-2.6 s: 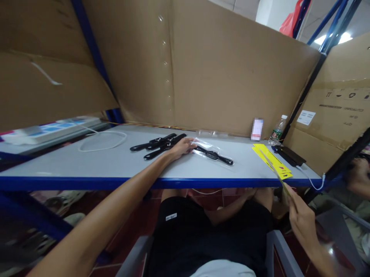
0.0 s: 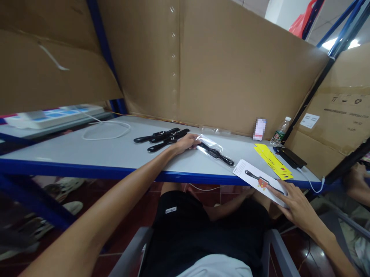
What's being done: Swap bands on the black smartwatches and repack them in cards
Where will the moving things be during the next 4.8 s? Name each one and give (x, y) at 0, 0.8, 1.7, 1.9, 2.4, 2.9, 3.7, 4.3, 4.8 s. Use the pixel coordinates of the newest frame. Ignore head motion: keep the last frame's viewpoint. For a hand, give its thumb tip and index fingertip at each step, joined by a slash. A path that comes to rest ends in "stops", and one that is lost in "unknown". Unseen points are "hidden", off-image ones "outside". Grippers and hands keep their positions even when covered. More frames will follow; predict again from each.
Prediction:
black smartwatch: (214, 153) (213, 152) (214, 152) (214, 153) (214, 152) (214, 152) (213, 151) (205, 147) (204, 143)
clear plastic blister: (213, 152) (212, 151) (213, 152) (213, 152) (213, 151) (213, 151) (212, 148) (206, 145) (204, 142)
yellow and white backing card: (260, 182) (258, 179) (264, 182) (261, 180) (262, 178) (250, 172) (243, 167) (231, 162) (232, 149)
right hand: (279, 199)/(267, 186) (275, 195)/(265, 183) (280, 200)/(273, 187) (278, 197)/(269, 185) (281, 192)/(269, 180) (261, 191)/(256, 176) (256, 186)/(255, 170) (242, 177)/(245, 164) (257, 159)/(258, 159)

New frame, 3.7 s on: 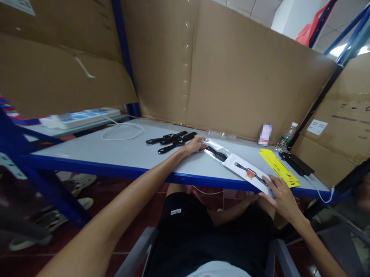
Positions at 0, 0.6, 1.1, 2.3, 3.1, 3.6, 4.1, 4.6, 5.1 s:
black smartwatch: (219, 155) (211, 151) (210, 147) hidden hidden hidden hidden (225, 147) hidden
clear plastic blister: (217, 152) (213, 149) (210, 146) hidden hidden hidden hidden (224, 148) hidden
yellow and white backing card: (249, 172) (237, 167) (237, 153) (219, 146) (219, 146) (224, 146) (225, 147) (224, 148) (224, 145)
left hand: (209, 146)/(209, 145) (209, 146)/(208, 144) (206, 144)/(203, 143) (201, 130)/(209, 141) (210, 141)/(205, 141) (210, 147)/(208, 143) (210, 146)/(209, 145) (208, 150)/(211, 144) (212, 145)/(208, 145)
right hand: (261, 192)/(261, 176) (247, 182)/(250, 169) (262, 164)/(263, 164) (239, 144)/(237, 150) (238, 148)/(238, 151) (243, 148)/(243, 147) (245, 148)/(245, 147) (247, 152)/(243, 149) (243, 149)/(243, 144)

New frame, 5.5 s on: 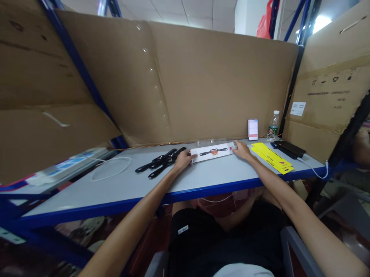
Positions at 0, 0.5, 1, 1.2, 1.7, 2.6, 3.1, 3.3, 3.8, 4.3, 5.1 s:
black smartwatch: hidden hidden hidden (215, 153) (217, 152) (211, 148) (179, 132) (145, 141) (134, 155) (122, 163) (122, 163)
clear plastic blister: hidden hidden (214, 151) (215, 153) (217, 152) (211, 148) (180, 131) (146, 141) (135, 151) (122, 163) (122, 163)
yellow and white backing card: (213, 152) (214, 153) (215, 152) (215, 154) (217, 155) (214, 151) (182, 133) (147, 141) (136, 158) (122, 166) (122, 166)
clear plastic blister: (210, 142) (210, 142) (210, 142) (210, 142) (210, 142) (210, 142) (210, 142) (210, 142) (210, 142) (210, 142) (220, 144)
right hand: (233, 149)/(234, 143) (233, 149)/(233, 143) (235, 149)/(234, 146) (236, 152)/(232, 149) (233, 149)/(232, 149) (229, 147)/(226, 138) (232, 147)/(232, 140) (232, 148)/(232, 144) (232, 149)/(231, 146) (232, 149)/(231, 147) (231, 149)/(230, 149)

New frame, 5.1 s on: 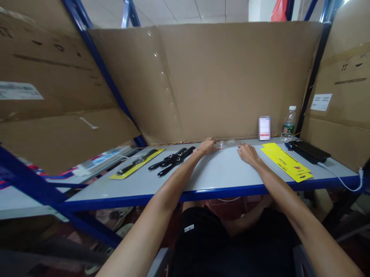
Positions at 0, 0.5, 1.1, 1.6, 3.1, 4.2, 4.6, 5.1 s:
black smartwatch: (176, 162) (176, 162) (177, 159) (175, 165) (215, 160) (214, 159) (218, 156) (218, 156)
clear plastic blister: (228, 144) (222, 147) (215, 155) (215, 153) (216, 163) (214, 161) (218, 158) (219, 157)
left hand: (220, 149)/(216, 144) (219, 153)/(215, 146) (169, 168)/(166, 167) (166, 172)/(167, 172) (204, 163)/(201, 159) (202, 165)/(204, 163) (215, 160)/(214, 156) (218, 161)/(216, 147)
right hand: (239, 150)/(239, 149) (233, 152)/(229, 140) (228, 159)/(226, 152) (228, 156)/(229, 153) (230, 160)/(227, 150) (233, 156)/(227, 154) (233, 156)/(229, 155) (230, 157)/(229, 150)

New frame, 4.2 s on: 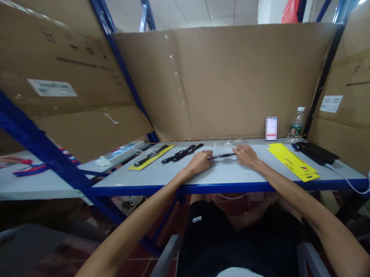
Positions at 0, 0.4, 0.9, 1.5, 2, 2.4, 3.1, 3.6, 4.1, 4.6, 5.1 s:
black smartwatch: (223, 155) (227, 153) (229, 153) (226, 153) (229, 152) (230, 152) (231, 150) (229, 152) (229, 156) stops
clear plastic blister: (223, 158) (228, 155) (230, 154) (227, 154) (231, 153) (230, 153) (231, 150) (230, 151) (229, 156) stops
yellow and white backing card: (293, 162) (293, 162) (293, 162) (293, 162) (290, 157) (293, 159) (298, 153) (284, 181) (280, 189) (291, 183) (286, 178)
left hand: (211, 161)/(212, 159) (222, 157)/(222, 154) (225, 158)/(224, 145) (227, 157)/(225, 145) (224, 153)/(222, 146) (219, 150)/(218, 145) (218, 149)/(215, 146) (215, 151)/(215, 148) stops
right hand: (240, 154)/(234, 152) (240, 154)/(235, 153) (237, 155)/(236, 148) (234, 156)/(231, 153) (271, 154)/(271, 150) (305, 170)/(311, 165) (317, 161)/(324, 170) (314, 207)/(311, 196) (317, 207)/(317, 200) (328, 204)/(332, 198) (318, 196)/(321, 191)

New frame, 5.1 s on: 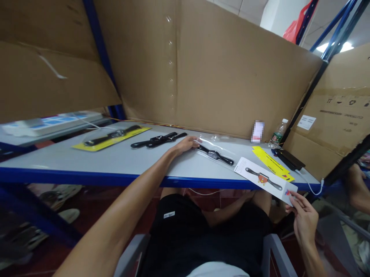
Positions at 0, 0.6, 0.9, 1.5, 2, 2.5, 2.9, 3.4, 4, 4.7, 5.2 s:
black smartwatch: (214, 155) (214, 154) (215, 154) (215, 154) (215, 153) (214, 152) (215, 153) (207, 149) (211, 151) stops
clear plastic blister: (214, 154) (214, 153) (215, 153) (215, 153) (215, 153) (214, 152) (215, 152) (206, 149) (210, 151) stops
yellow and white backing card: (265, 179) (270, 177) (268, 175) (267, 173) (265, 173) (258, 168) (266, 173) (263, 172) stops
left hand: (199, 146)/(202, 143) (199, 146)/(202, 144) (199, 146)/(202, 144) (199, 146)/(202, 143) (199, 146)/(201, 143) (199, 145)/(201, 143) (200, 145)/(201, 144) (234, 153)/(238, 145) (237, 152)/(239, 155) (238, 153)/(240, 155) (238, 155)/(242, 154)
right hand: (289, 196)/(291, 192) (298, 190)/(298, 186) (294, 185)/(294, 182) (292, 184)/(293, 181) (289, 186)/(289, 182) (280, 180)/(280, 175) (287, 186)/(289, 184) (285, 185)/(287, 183) (283, 184)/(285, 182) (285, 182)/(285, 180) (286, 181)/(287, 179)

